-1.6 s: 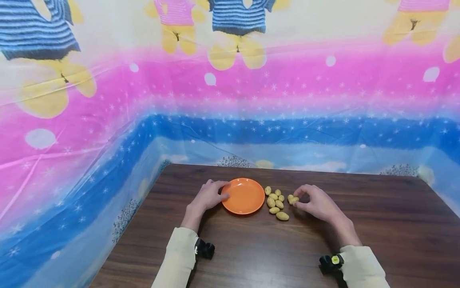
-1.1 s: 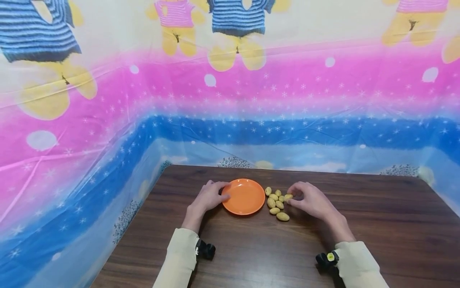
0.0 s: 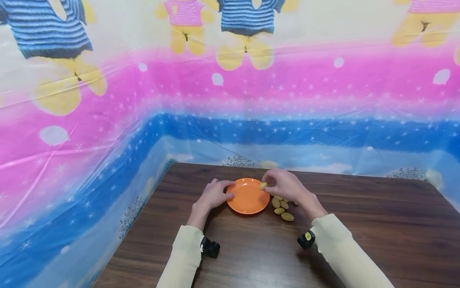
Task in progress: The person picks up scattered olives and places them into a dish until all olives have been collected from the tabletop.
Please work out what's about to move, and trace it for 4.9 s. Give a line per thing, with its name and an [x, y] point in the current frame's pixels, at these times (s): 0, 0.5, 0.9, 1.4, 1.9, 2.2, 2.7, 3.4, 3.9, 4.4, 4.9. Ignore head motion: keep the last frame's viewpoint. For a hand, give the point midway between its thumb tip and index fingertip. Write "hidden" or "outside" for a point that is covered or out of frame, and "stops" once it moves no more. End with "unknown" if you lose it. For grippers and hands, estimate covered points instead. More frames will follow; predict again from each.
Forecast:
yellow-green olive: [264, 186] [252, 184] [250, 183] [247, 186] [247, 187] [247, 192] stops
right hand: [257, 184] [247, 183] [245, 182] [242, 184] [245, 184] [250, 183] [259, 185] [271, 188] [277, 193] [285, 196] [286, 198]

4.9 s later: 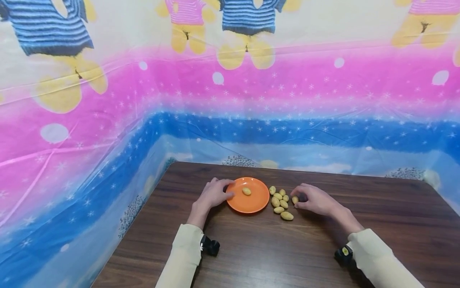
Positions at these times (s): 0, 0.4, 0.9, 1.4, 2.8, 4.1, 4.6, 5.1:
yellow-green olive: [295, 200] [293, 198] [285, 195] [277, 191] [256, 187] [251, 187] stops
right hand: [285, 197] [283, 195] [276, 193] [269, 189] [249, 186] [247, 184] [256, 183] [263, 184]

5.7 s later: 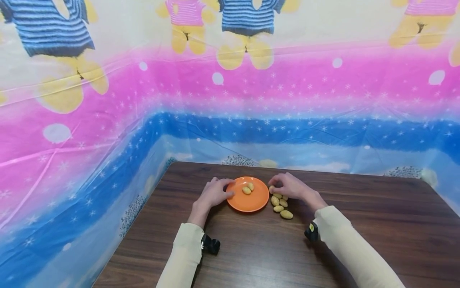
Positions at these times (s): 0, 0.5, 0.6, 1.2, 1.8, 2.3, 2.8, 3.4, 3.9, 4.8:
yellow-green olive: [272, 190] [272, 187] [272, 187] [267, 183] [259, 183] [256, 187] stops
right hand: [263, 185] [263, 184] [263, 184] [259, 181] [252, 181] [249, 184] [251, 182] [261, 183] [267, 185] [274, 188]

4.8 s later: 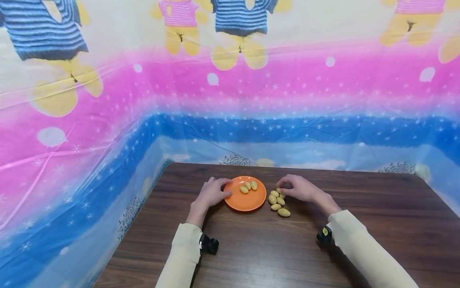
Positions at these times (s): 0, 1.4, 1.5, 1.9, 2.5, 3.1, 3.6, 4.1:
yellow-green olive: [279, 190] [277, 188] [275, 187] [270, 187] [257, 189] [251, 192] stops
right hand: [271, 187] [269, 184] [267, 183] [262, 184] [250, 186] [244, 189] [244, 190] [251, 186]

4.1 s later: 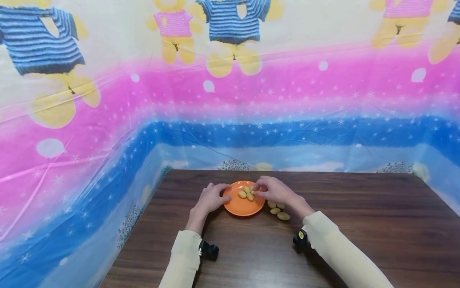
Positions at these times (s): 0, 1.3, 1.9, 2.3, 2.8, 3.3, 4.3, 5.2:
yellow-green olive: hidden [274, 198] [273, 199] [273, 198] [271, 195] [267, 192] [256, 194] [257, 194]
right hand: [249, 190] [265, 193] [265, 194] [265, 193] [263, 191] [259, 189] [248, 190] [262, 186]

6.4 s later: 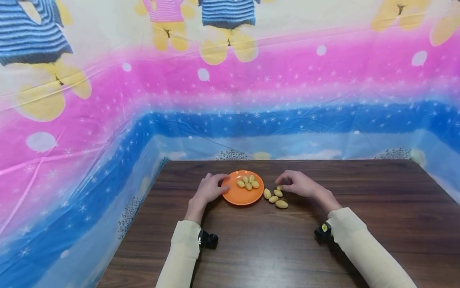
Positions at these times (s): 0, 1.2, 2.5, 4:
yellow-green olive: [280, 187] [274, 180] [255, 186] [253, 193]
right hand: [272, 184] [267, 179] [249, 184] [257, 186]

